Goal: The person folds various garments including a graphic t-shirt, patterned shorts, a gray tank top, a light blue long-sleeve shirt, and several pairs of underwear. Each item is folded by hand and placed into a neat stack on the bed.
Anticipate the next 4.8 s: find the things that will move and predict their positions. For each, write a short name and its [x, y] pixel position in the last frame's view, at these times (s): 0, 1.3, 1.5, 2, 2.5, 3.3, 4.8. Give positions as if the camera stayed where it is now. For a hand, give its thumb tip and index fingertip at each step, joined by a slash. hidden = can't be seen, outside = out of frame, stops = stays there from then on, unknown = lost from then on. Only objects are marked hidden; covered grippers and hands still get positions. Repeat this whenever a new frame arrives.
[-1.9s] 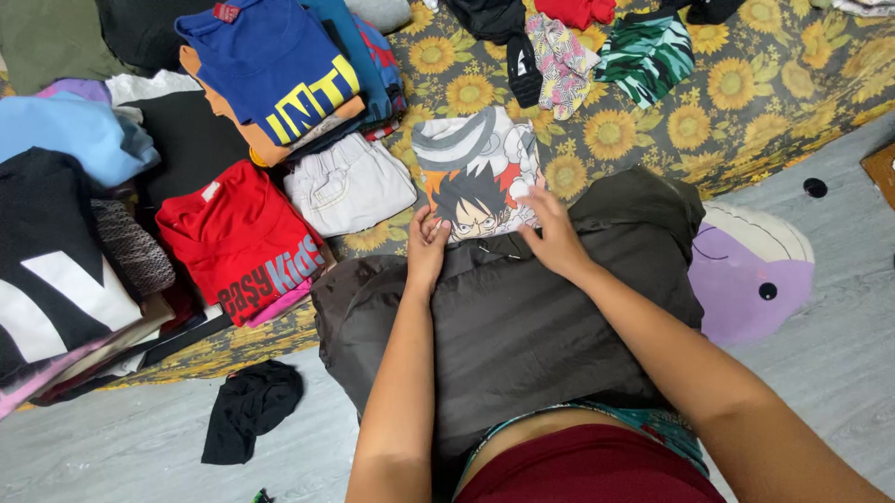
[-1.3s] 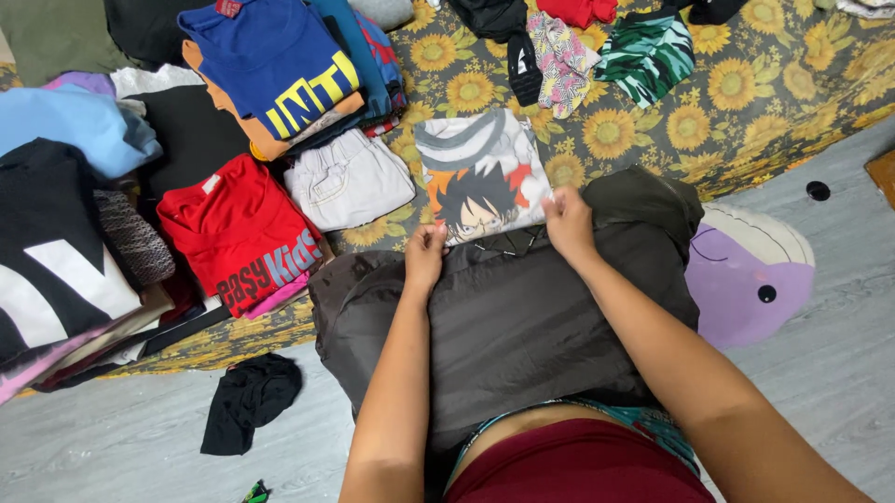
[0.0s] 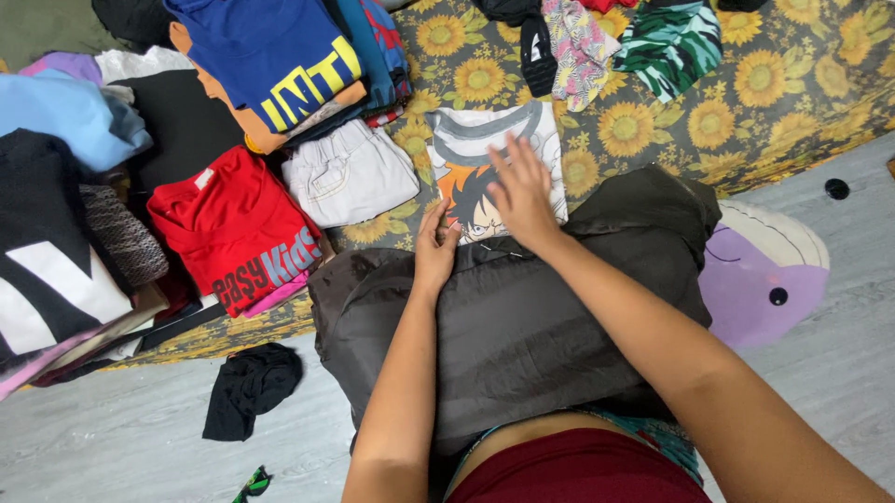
white anime graphic t-shirt: [495, 170] [491, 161] [487, 146] [451, 216] [387, 193] [255, 27] [258, 37]
left hand: [460, 227]/[448, 198] [491, 181]/[485, 165] [503, 168]/[491, 154] [444, 209]/[446, 187] [372, 181]/[391, 164] [290, 77]/[300, 63] [520, 211]/[522, 191]
right hand: [495, 186]/[497, 147] [488, 239]/[500, 174] [522, 181]/[508, 138] [451, 244]/[432, 209] [515, 215]/[510, 206] [515, 239]/[513, 217] [642, 129]/[631, 117]

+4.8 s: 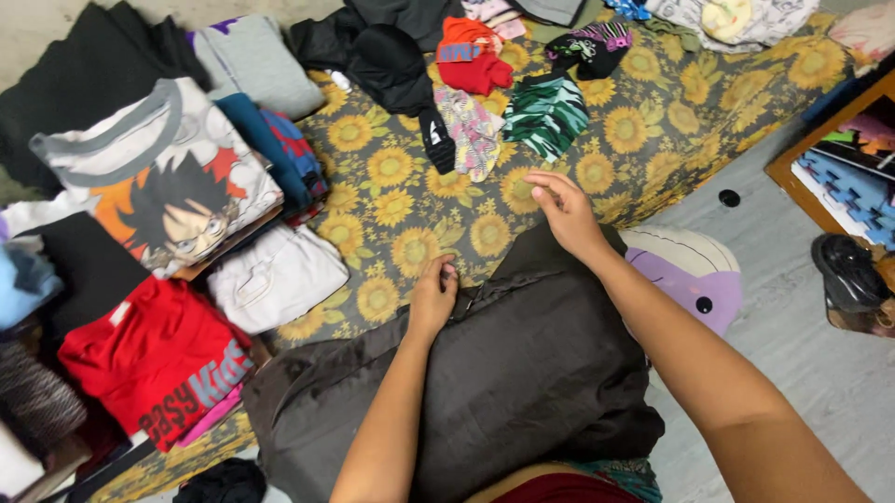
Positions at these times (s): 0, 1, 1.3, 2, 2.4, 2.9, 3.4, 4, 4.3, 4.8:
green camouflage garment: [545, 116] [545, 116] [544, 107] [514, 177] [483, 267] [506, 339] [492, 383] outside outside outside
left hand: [454, 275]/[451, 256] [443, 267]/[445, 263] [443, 268]/[445, 263] [444, 267]/[440, 252] [433, 246]/[418, 218] [433, 251]/[422, 243] [387, 252]/[387, 248] [442, 247]/[432, 228] [373, 225]/[365, 204] [148, 247]/[155, 241]
right hand: [537, 189]/[526, 179] [530, 104]/[539, 67] [553, 108]/[558, 82] [503, 117]/[500, 98] [448, 210]/[439, 192] [466, 217]/[444, 195] [512, 182]/[487, 160] [454, 261]/[436, 211] [443, 288]/[426, 248] [552, 144]/[565, 128]

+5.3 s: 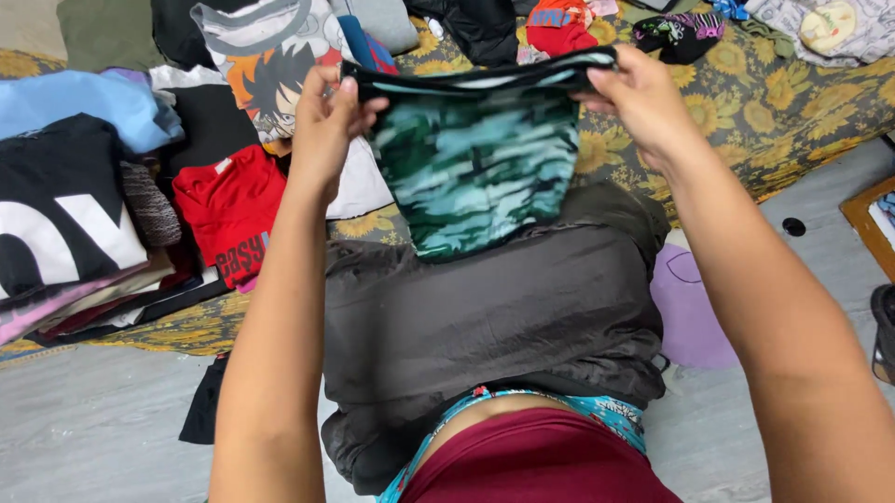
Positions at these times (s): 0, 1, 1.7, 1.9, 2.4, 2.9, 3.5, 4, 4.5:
green camouflage garment: [475, 156] [481, 200] [471, 178] [469, 177] [470, 184] [498, 169] [501, 178] [501, 187] [509, 185]
left hand: [351, 79]/[352, 79] [424, 272]/[420, 271] [422, 209]/[404, 189] [418, 214]/[399, 203] [418, 222]/[400, 216] [497, 167]/[481, 131] [428, 238]/[418, 217] [435, 242]/[423, 220] [436, 240]/[424, 217]
right hand: [591, 71]/[584, 63] [572, 228]/[563, 228] [537, 189]/[543, 162] [538, 195]/[544, 175] [541, 200]/[544, 182] [532, 204]/[535, 184] [528, 194]/[536, 175] [507, 172]/[522, 157] [542, 186]/[558, 166]

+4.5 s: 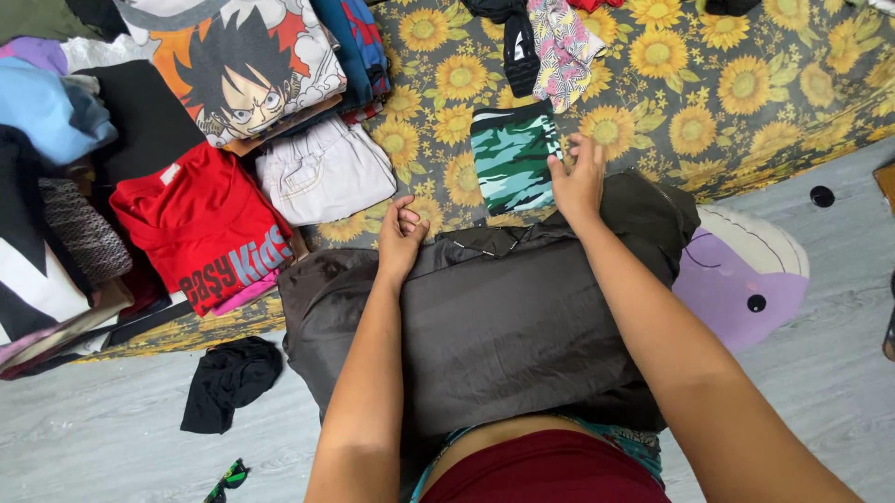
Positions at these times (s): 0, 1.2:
green camouflage garment: [513, 158] [409, 152]
right hand: [552, 159]/[573, 137] [445, 170]/[447, 140]

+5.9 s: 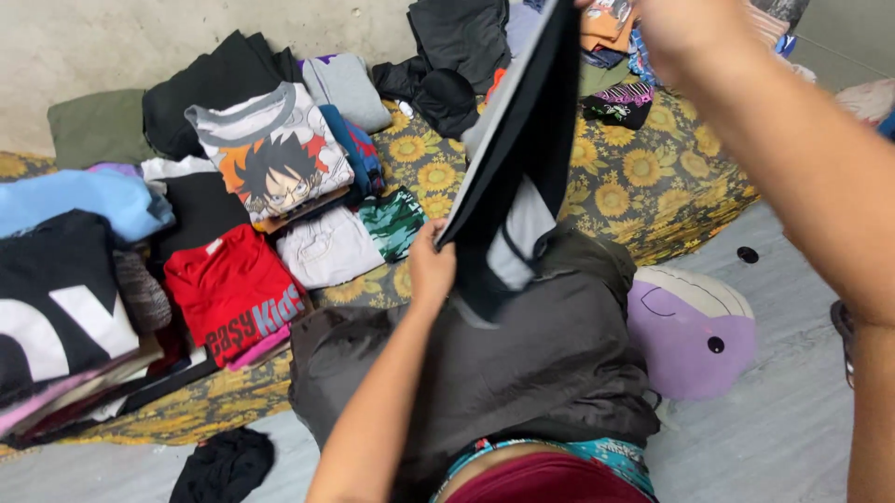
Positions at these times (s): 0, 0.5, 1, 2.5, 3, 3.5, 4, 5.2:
gray and black Speedo tank top: [517, 161] [493, 157] [506, 183] [475, 50] [501, 227] [493, 209] [471, 160] [473, 79]
left hand: [446, 242]/[445, 222] [277, 92]/[276, 87] [263, 187]/[257, 163] [147, 94]/[162, 83] [332, 357]/[341, 359] [338, 286]/[357, 282] [379, 223]/[351, 198] [253, 47]/[234, 21]

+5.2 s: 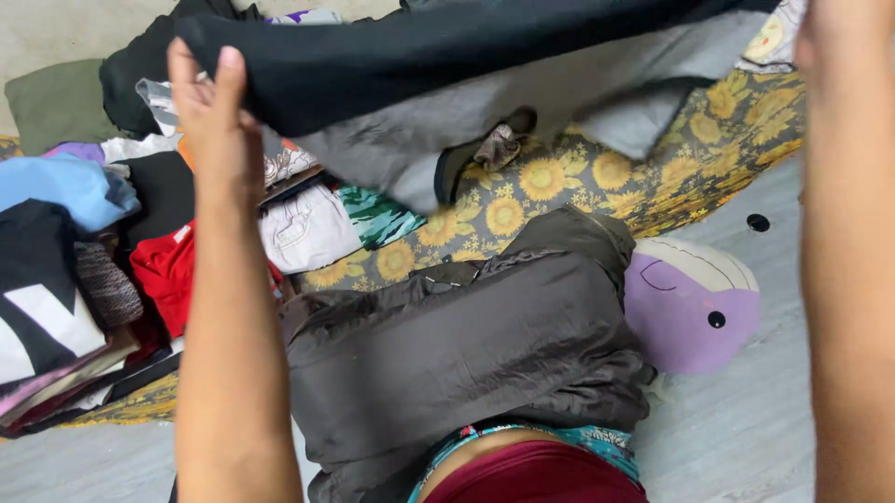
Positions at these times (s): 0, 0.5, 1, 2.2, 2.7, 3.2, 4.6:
gray and black Speedo tank top: [489, 84] [522, 162] [503, 54] [491, 189] [486, 183] [542, 156] [542, 167]
left hand: [234, 59]/[211, 27] [240, 90]/[232, 59] [241, 127]/[219, 95] [363, 290]/[345, 282] [355, 280]/[351, 273] [526, 137]/[525, 113] [499, 254]/[499, 230]

